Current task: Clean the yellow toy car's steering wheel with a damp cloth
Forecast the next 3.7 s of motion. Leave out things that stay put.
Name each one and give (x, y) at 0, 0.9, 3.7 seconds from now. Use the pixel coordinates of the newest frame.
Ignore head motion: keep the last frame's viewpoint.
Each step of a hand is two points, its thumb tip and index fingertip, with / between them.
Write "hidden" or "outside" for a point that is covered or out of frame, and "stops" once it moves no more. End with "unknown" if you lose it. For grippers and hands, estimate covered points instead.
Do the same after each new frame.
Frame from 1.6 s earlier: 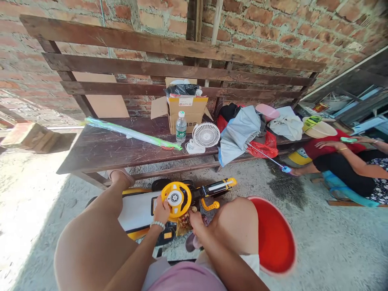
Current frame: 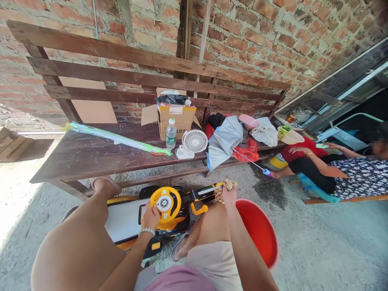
yellowish-brown patterned cloth: (224, 190) (214, 193) (181, 186)
right hand: (220, 187)/(222, 185) (217, 192)/(215, 188) (181, 187)/(179, 183)

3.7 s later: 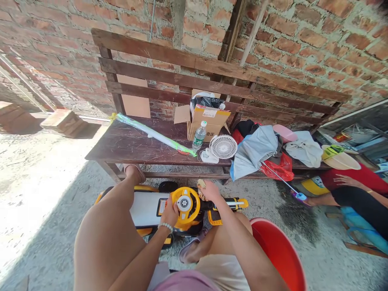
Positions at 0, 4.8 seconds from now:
yellowish-brown patterned cloth: (201, 188) (161, 218)
left hand: (175, 202)/(173, 197) (167, 187)/(162, 182)
right hand: (202, 190)/(200, 185) (160, 221)/(164, 205)

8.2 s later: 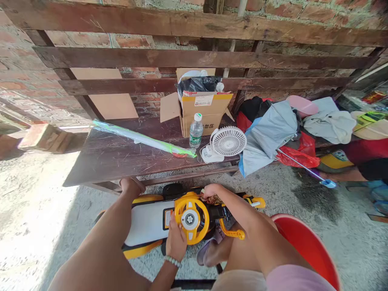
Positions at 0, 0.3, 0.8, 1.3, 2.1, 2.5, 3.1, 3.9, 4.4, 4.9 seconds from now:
yellowish-brown patterned cloth: (210, 199) (209, 198) (222, 195) (223, 195) (245, 187) (263, 194) (272, 194) (257, 206) (248, 198) hidden
left hand: (179, 223)/(172, 210) (177, 221)/(172, 210) (176, 218)/(172, 206) (177, 215)/(173, 204) (177, 218)/(172, 205) (176, 216)/(172, 204) stops
right hand: (202, 201)/(203, 198) (207, 205)/(207, 200) (225, 201)/(226, 197) (226, 201)/(225, 196) (246, 195)/(246, 189) (259, 193)/(259, 194) (268, 195)/(265, 190) (255, 207)/(252, 205) (248, 209)/(242, 194) unknown

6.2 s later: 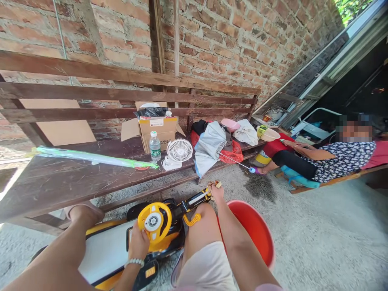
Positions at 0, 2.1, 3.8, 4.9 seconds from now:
yellowish-brown patterned cloth: (214, 188) hidden (202, 197) (180, 222)

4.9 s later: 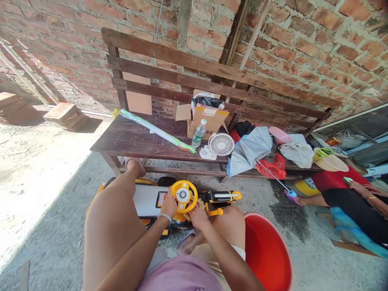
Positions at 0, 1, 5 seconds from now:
yellowish-brown patterned cloth: (199, 205) (189, 220) (171, 211)
left hand: (173, 197)/(172, 188) (175, 197)/(173, 187) (176, 191)/(181, 191)
right hand: (191, 215)/(182, 205) (193, 225)/(188, 217) (171, 221)/(168, 207)

